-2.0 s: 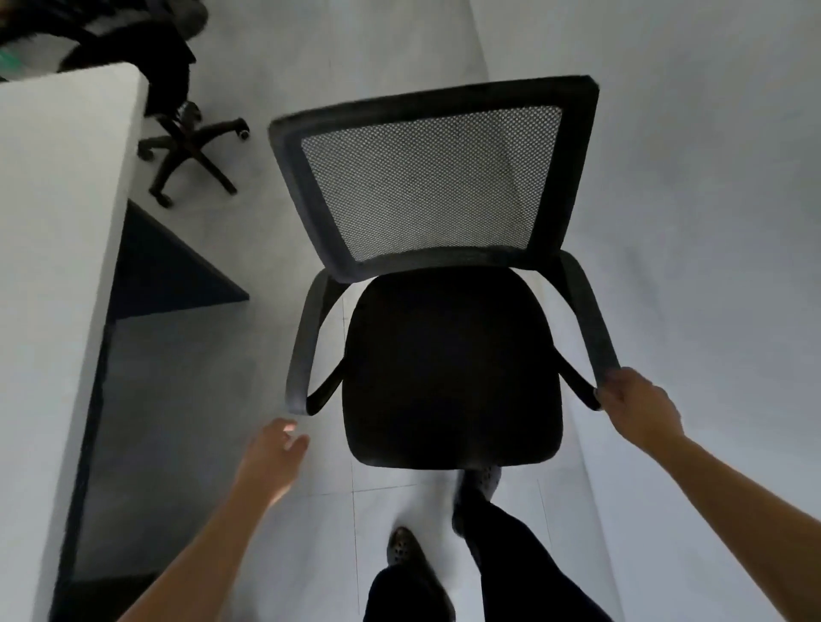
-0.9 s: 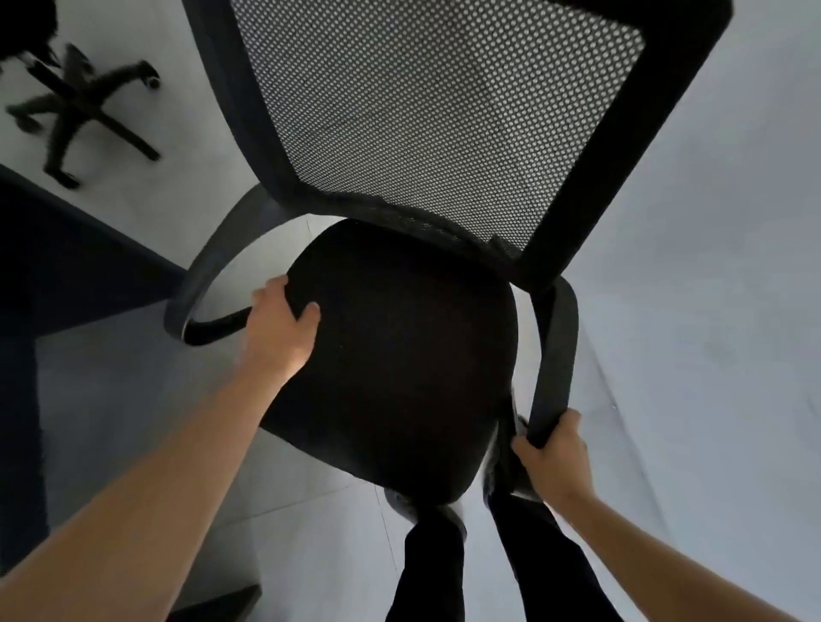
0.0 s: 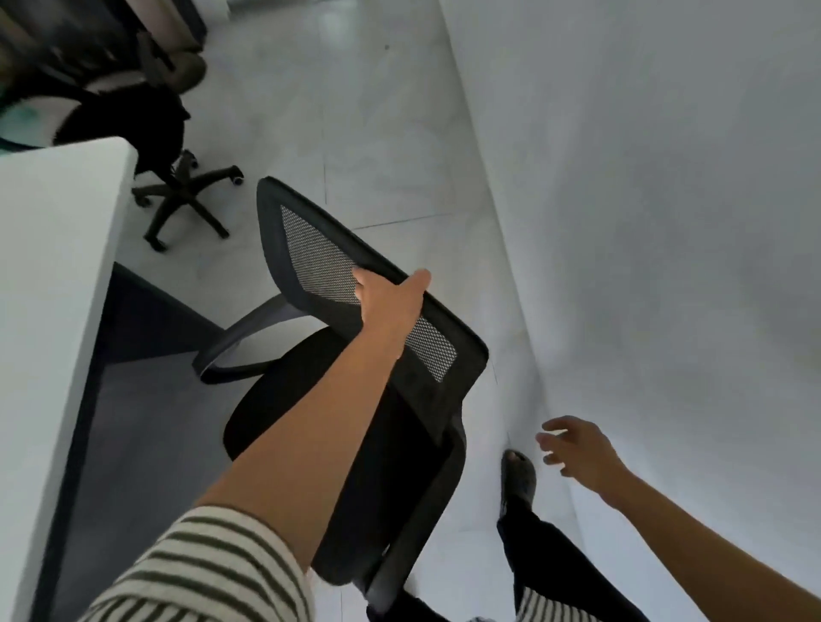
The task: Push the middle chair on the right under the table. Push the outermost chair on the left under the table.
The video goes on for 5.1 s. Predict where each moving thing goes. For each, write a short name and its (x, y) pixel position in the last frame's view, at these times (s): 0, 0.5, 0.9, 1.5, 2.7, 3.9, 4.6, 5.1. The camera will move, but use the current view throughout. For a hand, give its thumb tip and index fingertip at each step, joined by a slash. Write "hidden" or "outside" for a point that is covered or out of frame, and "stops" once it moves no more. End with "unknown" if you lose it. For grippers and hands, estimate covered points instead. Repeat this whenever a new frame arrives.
black mesh-back office chair: (359, 398) (344, 444) (296, 517) (177, 539) (53, 501) (39, 410) stops
left hand: (431, 269)/(366, 265) (438, 398)/(390, 335) (368, 619)/(346, 520) outside outside (169, 220)/(176, 213) outside outside
right hand: (537, 439)/(541, 434) (437, 292)/(441, 280) (345, 340)/(353, 321) (224, 400)/(257, 405) outside/(18, 371) (343, 120)/(339, 121) outside outside

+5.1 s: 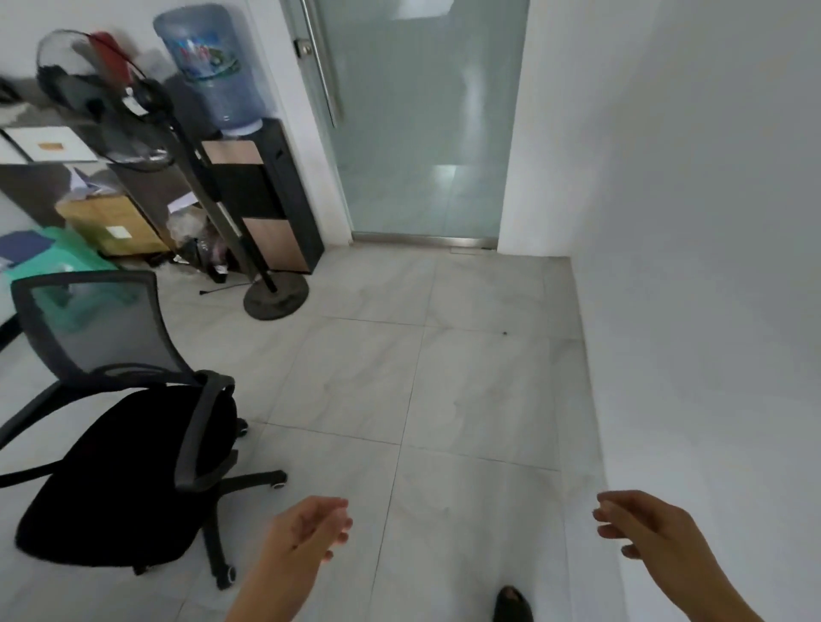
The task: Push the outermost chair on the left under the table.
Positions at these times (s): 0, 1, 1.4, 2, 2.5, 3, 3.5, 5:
black mesh-back office chair: (126, 436) (126, 436) (126, 436) (135, 427) (140, 413) (139, 430) (97, 497) outside
left hand: (339, 516)/(350, 513) (244, 247)/(249, 245) (185, 215)/(187, 212) (123, 276)/(93, 290) (112, 260)/(109, 290) (105, 290)/(131, 297) (56, 369)/(87, 379) outside
right hand: (605, 511)/(597, 508) (358, 204)/(356, 204) (274, 166)/(272, 168) (150, 195)/(147, 194) (40, 263)/(33, 273) (30, 295)/(47, 302) (1, 342)/(19, 348) outside

